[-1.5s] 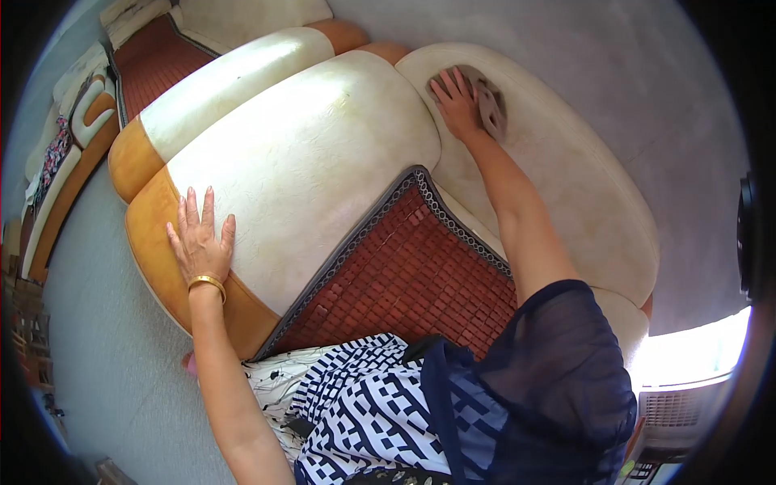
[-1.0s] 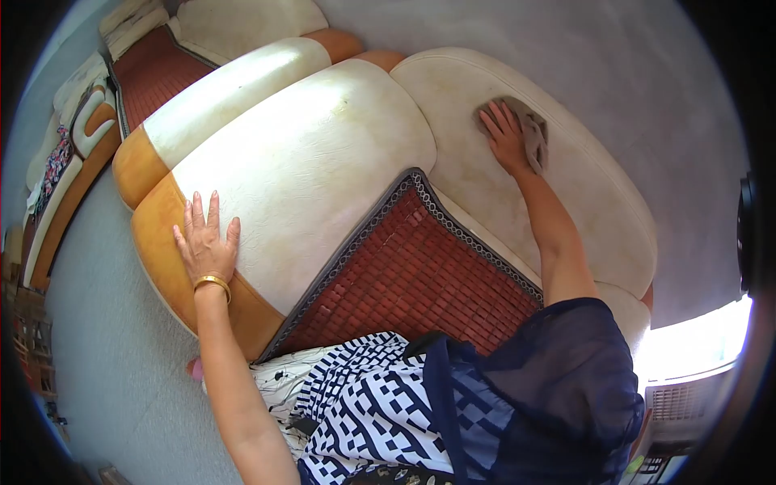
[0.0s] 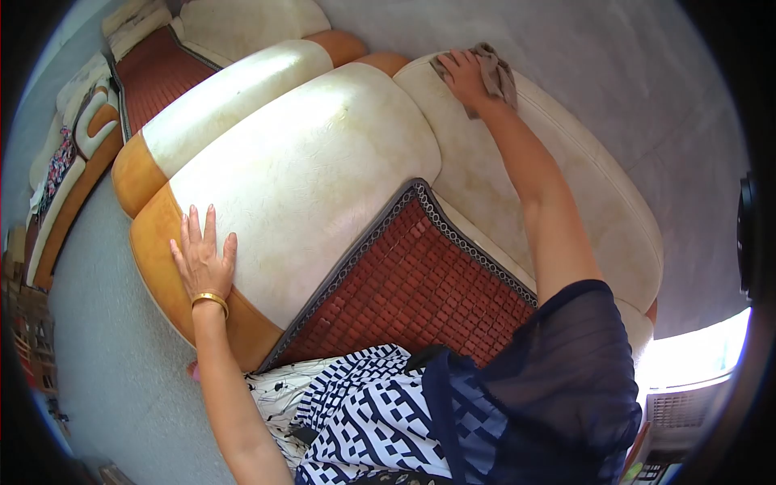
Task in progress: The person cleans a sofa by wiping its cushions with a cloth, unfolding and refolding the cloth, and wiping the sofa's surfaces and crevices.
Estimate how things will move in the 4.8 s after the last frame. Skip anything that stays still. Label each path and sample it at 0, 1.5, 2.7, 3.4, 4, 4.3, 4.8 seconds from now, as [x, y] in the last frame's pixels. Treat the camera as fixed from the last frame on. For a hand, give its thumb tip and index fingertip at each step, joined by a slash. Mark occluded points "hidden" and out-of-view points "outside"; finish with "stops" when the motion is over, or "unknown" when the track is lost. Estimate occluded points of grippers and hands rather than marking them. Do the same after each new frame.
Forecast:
gray-brown cloth: [487, 75] [617, 178] [465, 52] [436, 54] [422, 76] [414, 100] [329, 180]
right hand: [447, 72]/[438, 52] [608, 142]/[609, 144] [415, 54]/[422, 54] [390, 66]/[398, 65] [375, 73]/[381, 75] [379, 87]/[380, 85] [333, 136]/[312, 140]

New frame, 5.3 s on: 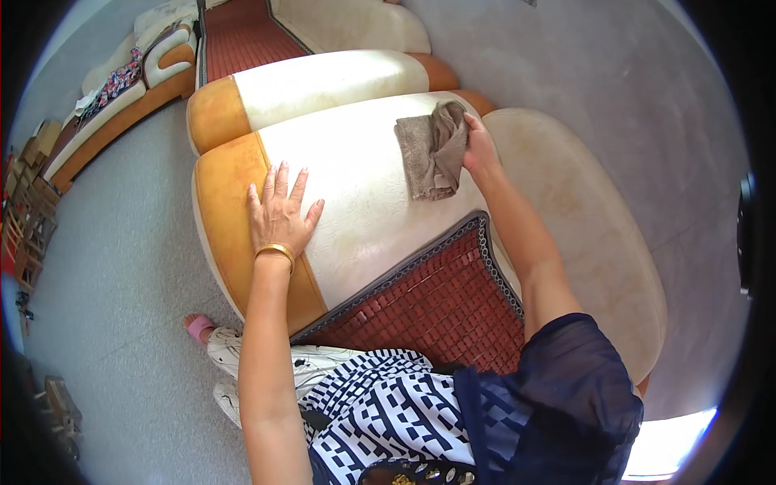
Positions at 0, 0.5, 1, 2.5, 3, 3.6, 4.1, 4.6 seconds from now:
gray-brown cloth: [433, 152] [391, 143] [433, 99] [348, 82] [317, 139] [276, 149] [263, 132] [249, 149]
right hand: [465, 114]/[445, 108] [393, 175]/[380, 150] [427, 93]/[427, 91] [332, 74]/[327, 71] [336, 161]/[315, 146] [293, 167]/[274, 153] [237, 132]/[247, 133] [244, 164]/[238, 152]

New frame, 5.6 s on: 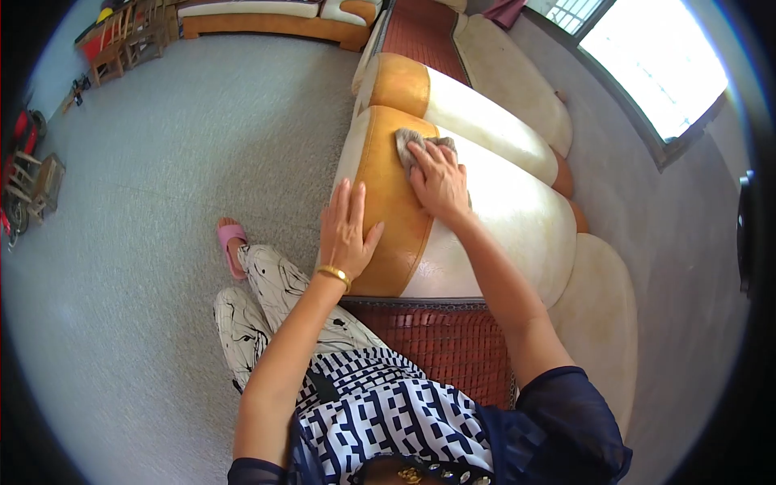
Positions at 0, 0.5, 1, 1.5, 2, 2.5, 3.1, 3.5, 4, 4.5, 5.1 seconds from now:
gray-brown cloth: [420, 148] [409, 123] [385, 128] [357, 219] [410, 259] [452, 156] [451, 227] [540, 242] [543, 292] [520, 318] [517, 342]
red-brown bamboo seat mat: [443, 349] [443, 349] [443, 349] [443, 349] [443, 349] [443, 349] [443, 349] [443, 349] [443, 349] [453, 354] [461, 365]
left hand: [380, 223]/[359, 183] [350, 245]/[324, 220] [326, 245]/[318, 225] [282, 244]/[309, 230] [292, 243]/[314, 231] [318, 240]/[324, 228] [344, 251]/[326, 230] [341, 250]/[327, 233] [342, 250]/[331, 232] [343, 247]/[329, 229] [429, 313]/[458, 299]
right hand: [416, 171]/[414, 146] [394, 103]/[399, 105] [368, 141]/[365, 134] [344, 259]/[334, 244] [413, 292]/[394, 280] [446, 146]/[444, 133] [439, 254]/[442, 235] [525, 255]/[533, 239] [557, 284]/[564, 286] [523, 318]/[522, 317] [511, 353]/[511, 347]

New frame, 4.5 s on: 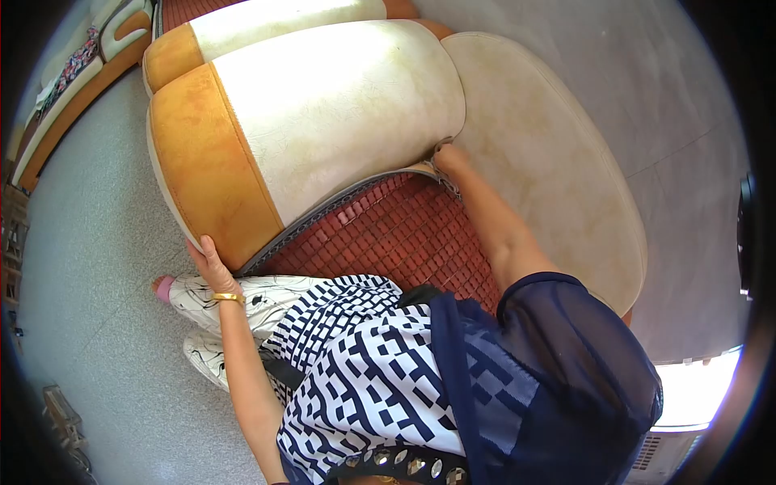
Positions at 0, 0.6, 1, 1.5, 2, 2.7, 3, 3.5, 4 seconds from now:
gray-brown cloth: [439, 155] [449, 181] [473, 161] [436, 170] [434, 171] [448, 142] [428, 157] [443, 138] [441, 160]
red-brown bamboo seat mat: [388, 238] [395, 248] [404, 246] [408, 253] [411, 254] [410, 250] [406, 251] [416, 252] [412, 253]
left hand: [202, 236]/[192, 228] [324, 222]/[336, 190] [345, 266]/[376, 254] [348, 272]/[377, 265] [343, 275]/[375, 265] [340, 275]/[376, 261] stops
right hand: [441, 154]/[442, 153] [450, 195]/[448, 189] [470, 141]/[465, 146] [439, 157]/[440, 155] [434, 153]/[429, 156] [467, 130]/[463, 126] [444, 145]/[441, 144] [458, 131]/[442, 120] [444, 145]/[455, 135]

